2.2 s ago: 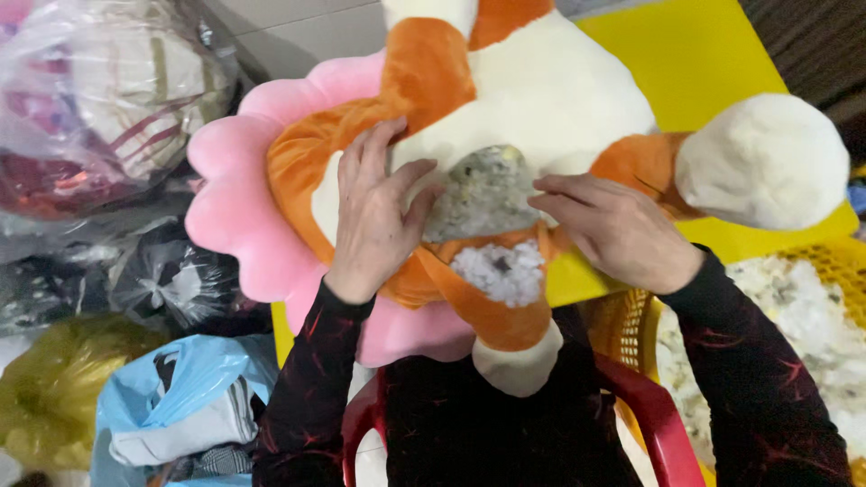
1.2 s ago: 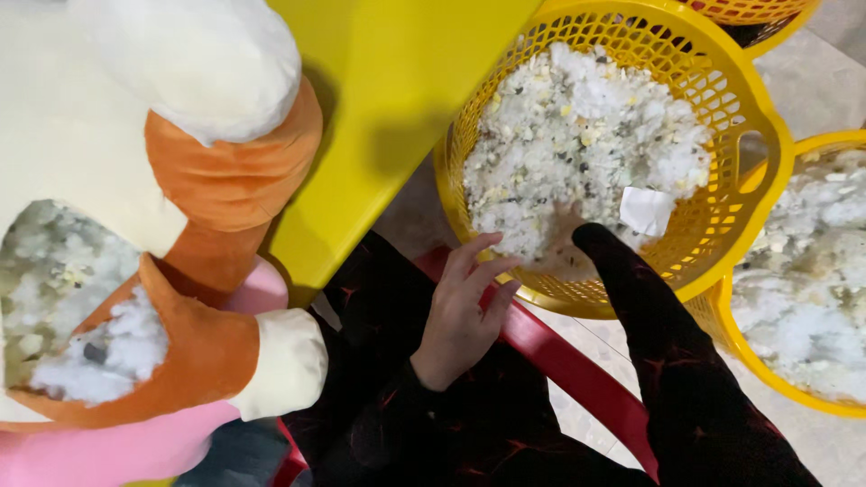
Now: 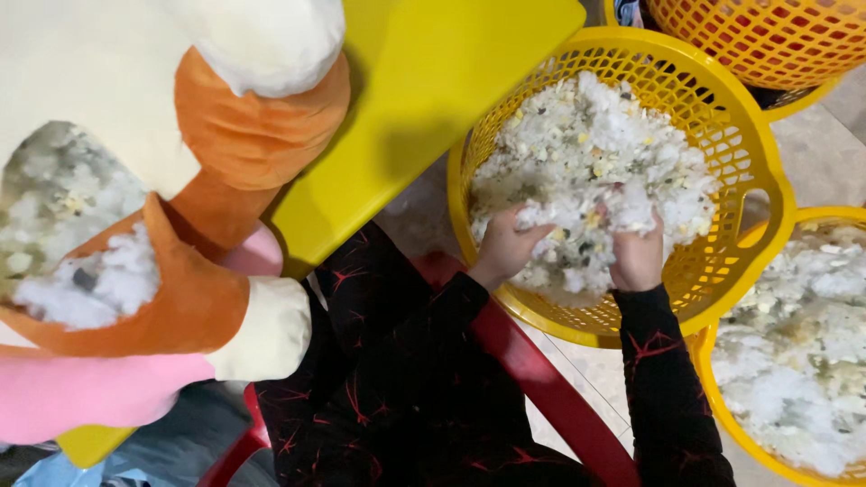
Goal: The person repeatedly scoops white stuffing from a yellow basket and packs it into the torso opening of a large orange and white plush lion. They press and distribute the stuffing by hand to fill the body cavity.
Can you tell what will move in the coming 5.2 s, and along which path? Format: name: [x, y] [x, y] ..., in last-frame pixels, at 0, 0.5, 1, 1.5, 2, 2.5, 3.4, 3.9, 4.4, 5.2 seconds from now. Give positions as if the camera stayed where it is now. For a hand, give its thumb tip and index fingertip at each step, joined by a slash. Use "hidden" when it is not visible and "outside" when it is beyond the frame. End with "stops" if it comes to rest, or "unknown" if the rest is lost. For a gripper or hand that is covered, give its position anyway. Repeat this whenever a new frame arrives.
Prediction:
orange and white plush lion: [101, 183] [101, 183] [101, 183] [101, 183] [40, 147] [30, 142] [62, 141] [24, 153] [47, 142] [61, 137]
clump of white stuffing: [582, 219] [525, 164] outside outside hidden hidden hidden hidden hidden hidden
left hand: [551, 229]/[539, 211] [507, 197]/[511, 162] outside outside outside [8, 167]/outside outside outside outside outside
right hand: [609, 218]/[613, 195] [533, 205]/[545, 185] outside outside [24, 123]/[14, 113] outside outside outside outside outside

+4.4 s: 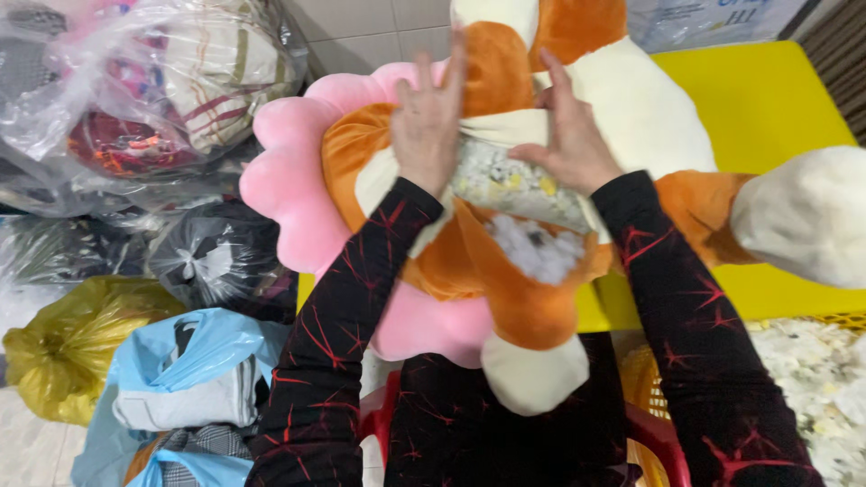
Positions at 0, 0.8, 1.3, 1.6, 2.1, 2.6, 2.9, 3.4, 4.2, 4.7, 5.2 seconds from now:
left hand: [433, 99]/[455, 22] [456, 167]/[425, 89] [445, 135]/[419, 102] [441, 189]/[434, 173] [504, 182]/[507, 163] [506, 175]/[432, 73] [459, 126]/[405, 73] [459, 144]/[411, 74] [488, 119]/[476, 110] [472, 106]/[464, 88] [483, 96]/[479, 91]
right hand: [510, 157]/[549, 50] [492, 117]/[504, 14] [502, 94]/[525, 17] [501, 96]/[521, 13] [512, 149]/[513, 31] [515, 142]/[521, 38] [496, 120]/[530, 55] [494, 98]/[513, 81] [510, 104]/[528, 76] [506, 111]/[506, 81] [511, 103]/[504, 95]

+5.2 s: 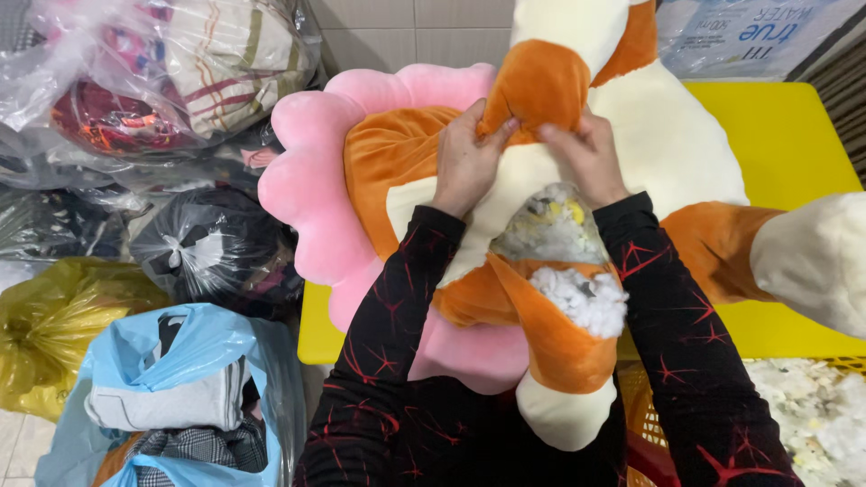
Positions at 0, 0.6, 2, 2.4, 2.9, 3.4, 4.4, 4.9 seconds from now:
orange and white plush lion: [528, 203] [527, 211] [525, 196] [517, 198] [521, 187] [528, 184] [526, 198] [508, 204]
left hand: [516, 121]/[511, 114] [511, 148]/[514, 105] [521, 227]/[448, 121] [518, 171]/[472, 76] [545, 217]/[560, 196] [507, 166]/[501, 151] [578, 218]/[568, 211] [559, 300]/[598, 207]
right hand: [543, 130]/[536, 121] [553, 139]/[551, 117] [531, 113]/[573, 42] [543, 189]/[564, 70] [596, 214]/[608, 167] [602, 223]/[612, 182] [707, 350]/[704, 303] [798, 458]/[816, 416]

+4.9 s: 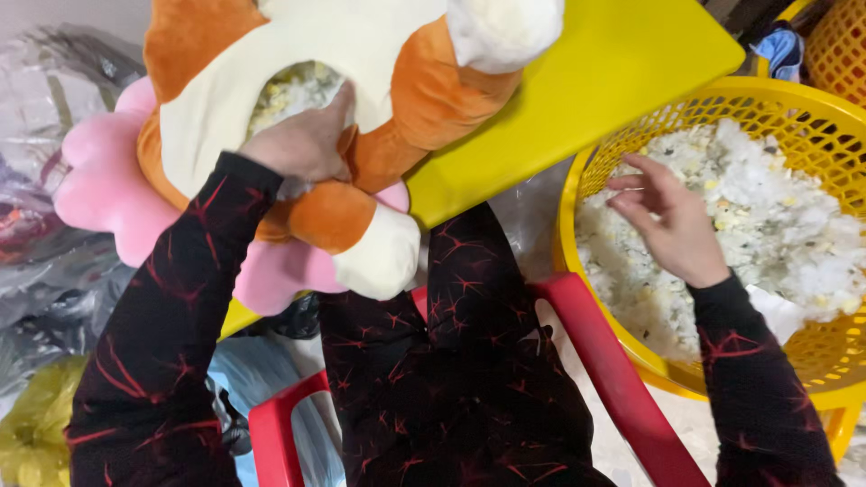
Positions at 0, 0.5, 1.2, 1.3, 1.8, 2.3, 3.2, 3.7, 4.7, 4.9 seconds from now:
clump of white stuffing: hidden hidden [627, 253] [647, 246] [541, 151] [269, 70] hidden hidden hidden hidden
left hand: [349, 177]/[337, 71] [605, 231]/[611, 187] [632, 251]/[627, 227] [647, 257]/[638, 221] [532, 174]/[530, 114] [233, 101]/[220, 62] [316, 61]/[289, 4] [642, 298]/[657, 263] [692, 229]/[677, 213] [683, 218]/[676, 201]
right hand: [619, 205]/[623, 160] [667, 260]/[709, 210] [634, 281]/[624, 267] [661, 270]/[652, 250] [553, 178]/[553, 123] [327, 60]/[284, 20] [487, 133]/[469, 112] [624, 328]/[634, 274] [670, 263]/[740, 188] [734, 240]/[822, 196]

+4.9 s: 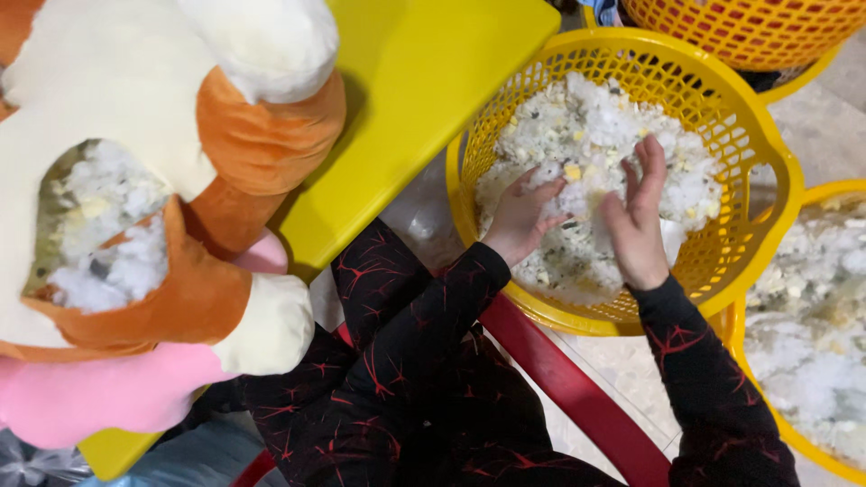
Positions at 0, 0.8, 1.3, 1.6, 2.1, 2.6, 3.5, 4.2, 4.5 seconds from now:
orange and white plush lion: [115, 196] [115, 196] [67, 184] [101, 171] [139, 172] [126, 181] [127, 185] [151, 159] [131, 174]
clump of white stuffing: [566, 187] outside outside hidden hidden hidden hidden hidden hidden
left hand: [549, 185]/[543, 167] outside outside [41, 235]/[78, 219] [53, 223]/[26, 183] [36, 192]/[22, 189] [23, 218]/[12, 170] [63, 171]/[51, 106] [27, 153]/[44, 99]
right hand: [585, 202]/[645, 138] [15, 198]/outside [55, 228]/outside [69, 209]/[65, 193] [134, 185]/[142, 169] [52, 197]/[40, 170] [187, 185]/[88, 185] [230, 233]/[208, 178] [203, 192]/[89, 164]

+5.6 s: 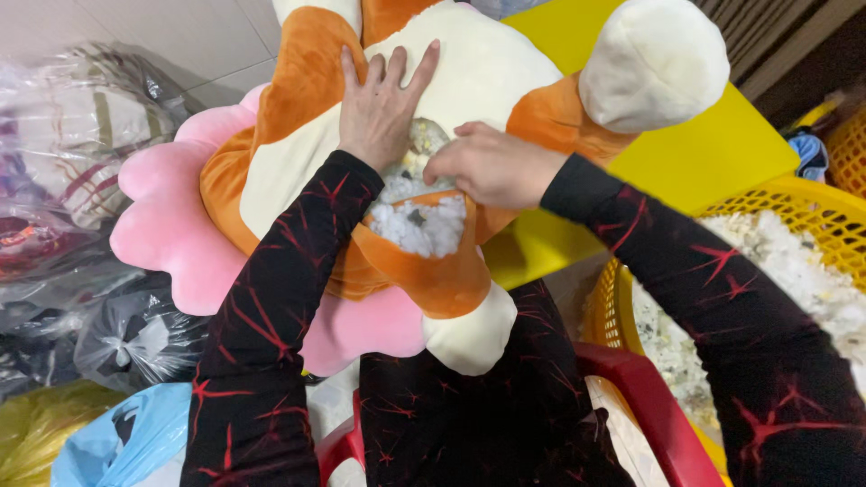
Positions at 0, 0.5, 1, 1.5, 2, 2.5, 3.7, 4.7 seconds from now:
orange and white plush lion: [399, 162] [402, 175] [366, 177] [344, 169] [348, 168] [344, 166] [379, 151] [328, 141]
left hand: [405, 114]/[434, 40] [387, 157]/[405, 75] [286, 146]/[184, 91] [310, 172]/[188, 111] [350, 160]/[361, 150] [441, 243]/[432, 197] [422, 93]/[409, 74] [211, 88]/[236, 79]
right hand: [462, 181]/[434, 181] [466, 175]/[419, 161] [360, 170]/[340, 58] [342, 101]/[289, 23] [405, 147]/[376, 96] [504, 215]/[500, 178] [531, 142]/[546, 103] [409, 27]/[421, 46]

